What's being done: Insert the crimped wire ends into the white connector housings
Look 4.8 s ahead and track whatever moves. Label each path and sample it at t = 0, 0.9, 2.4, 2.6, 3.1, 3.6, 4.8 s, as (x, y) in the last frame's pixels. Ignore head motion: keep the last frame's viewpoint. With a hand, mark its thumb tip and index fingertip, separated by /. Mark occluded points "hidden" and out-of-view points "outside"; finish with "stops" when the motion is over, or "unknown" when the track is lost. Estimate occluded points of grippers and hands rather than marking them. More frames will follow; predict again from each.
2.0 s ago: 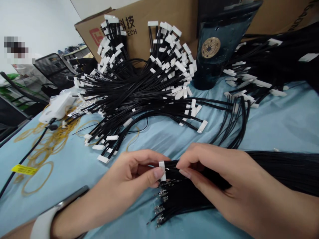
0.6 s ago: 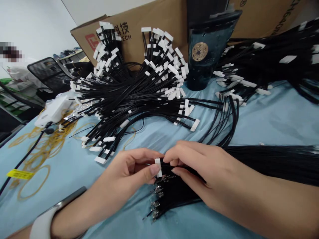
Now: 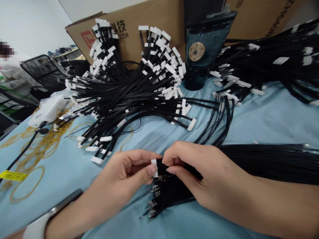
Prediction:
black wire with crimped end: hidden (167, 177) (174, 170) (173, 170) (170, 172) (167, 165) (165, 170)
left hand: (166, 174)/(168, 168) (161, 163)/(164, 160) (161, 165)/(164, 162) (160, 164)/(165, 162) (160, 166)/(165, 163) (161, 168)/(164, 165) (163, 166)/(164, 163)
right hand: (180, 167)/(174, 177) (179, 182)/(172, 190) (184, 166)/(187, 184) (185, 167)/(185, 184) (181, 168)/(182, 184) (179, 164)/(176, 177) (179, 165)/(177, 182)

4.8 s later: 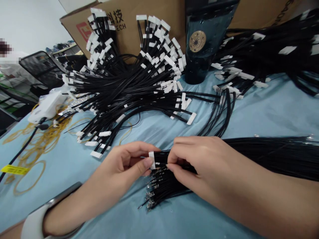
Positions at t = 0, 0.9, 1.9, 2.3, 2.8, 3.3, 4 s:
black wire harness with wide white connector: (161, 157) (161, 157) (159, 157) (158, 157) (176, 138) (202, 92) hidden
left hand: (161, 160)/(163, 156) (160, 163)/(162, 155) (157, 161)/(162, 156) (161, 161)/(165, 157) (144, 146)/(141, 137) (125, 122)/(131, 137) (149, 171)/(154, 146)
right hand: (177, 158)/(175, 175) (171, 162)/(173, 175) (170, 160)/(175, 173) (166, 158)/(168, 171) (202, 133)/(189, 139) (241, 100)/(251, 107) unknown

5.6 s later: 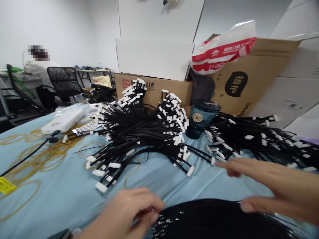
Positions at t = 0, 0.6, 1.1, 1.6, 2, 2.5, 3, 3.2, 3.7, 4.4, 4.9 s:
black wire harness with small white connectors: hidden (153, 122) (144, 123) (179, 141) (175, 140) (164, 143) (163, 136) (158, 137) (151, 138) (166, 166) (189, 166)
left hand: (152, 210)/(165, 216) (156, 217)/(161, 220) (119, 135)/(118, 126) (112, 133)/(111, 125) (123, 145)/(124, 140) (129, 147)/(130, 144) (124, 147)/(119, 147) (123, 147)/(122, 143) (103, 131)/(112, 131) (136, 164)/(140, 165) (137, 173)/(142, 171)

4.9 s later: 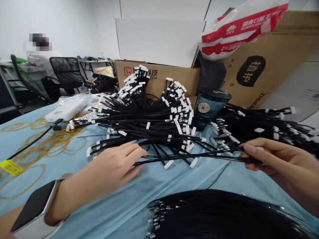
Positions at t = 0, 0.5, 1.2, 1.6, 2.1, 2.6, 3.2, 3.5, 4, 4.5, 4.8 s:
black wire harness with small white connectors: (192, 156) (193, 168) (185, 175) (190, 176) (191, 178) (179, 176) (164, 178) (163, 175) (162, 175) stops
black wire with crimped end: hidden hidden hidden hidden (168, 222) (170, 188) (164, 184) (163, 181) (161, 181) stops
left hand: (137, 161)/(143, 160) (153, 167)/(154, 169) (153, 168)/(153, 169) (155, 172)/(156, 169) (153, 179)/(158, 168) (151, 177)/(153, 174) (159, 184)/(160, 174) (159, 182)/(156, 174) (159, 181)/(159, 178) (162, 185)/(162, 178) (161, 185)/(162, 178)
right hand: (243, 147)/(239, 150) (236, 154)/(238, 156) (215, 182)/(214, 194) unknown

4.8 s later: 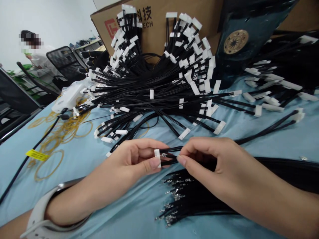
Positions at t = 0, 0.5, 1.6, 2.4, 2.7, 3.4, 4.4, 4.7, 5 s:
left hand: (172, 159)/(173, 151) (173, 158)/(172, 151) (172, 160)/(175, 154) (170, 161)/(177, 153) (174, 161)/(180, 153) (171, 164)/(182, 154) (174, 164)/(183, 157) (175, 166)/(184, 160) (176, 163)/(183, 158)
right hand: (179, 155)/(181, 171) (180, 160)/(186, 177) (181, 158)/(185, 173) (182, 159)/(183, 174) (181, 158)/(183, 173) (179, 157)/(182, 172) (181, 157)/(181, 171) (181, 158)/(184, 173) (185, 156)/(188, 173)

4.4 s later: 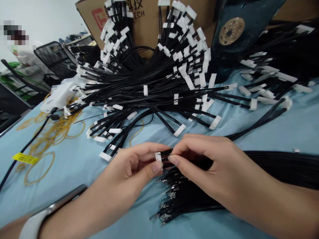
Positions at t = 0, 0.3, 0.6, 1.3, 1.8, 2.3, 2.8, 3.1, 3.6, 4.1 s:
black wire with crimped end: (166, 155) (167, 155) (172, 157) (166, 153) (162, 158) (168, 148) (170, 155) (169, 155) (169, 160) (169, 162)
left hand: (169, 162)/(177, 155) (169, 164)/(178, 158) (170, 161)/(177, 155) (169, 163)/(179, 155) (170, 164)/(179, 155) (170, 162)/(174, 146) (170, 165)/(175, 151) (167, 161)/(173, 148) (168, 164)/(177, 153) (167, 165)/(177, 156)
right hand: (175, 154)/(175, 170) (176, 156)/(178, 171) (179, 154)/(183, 171) (174, 153)/(177, 169) (171, 156)/(171, 169) (177, 144)/(177, 158) (184, 155)/(179, 164) (188, 158)/(176, 165) (184, 154)/(177, 167) (174, 164)/(169, 169)

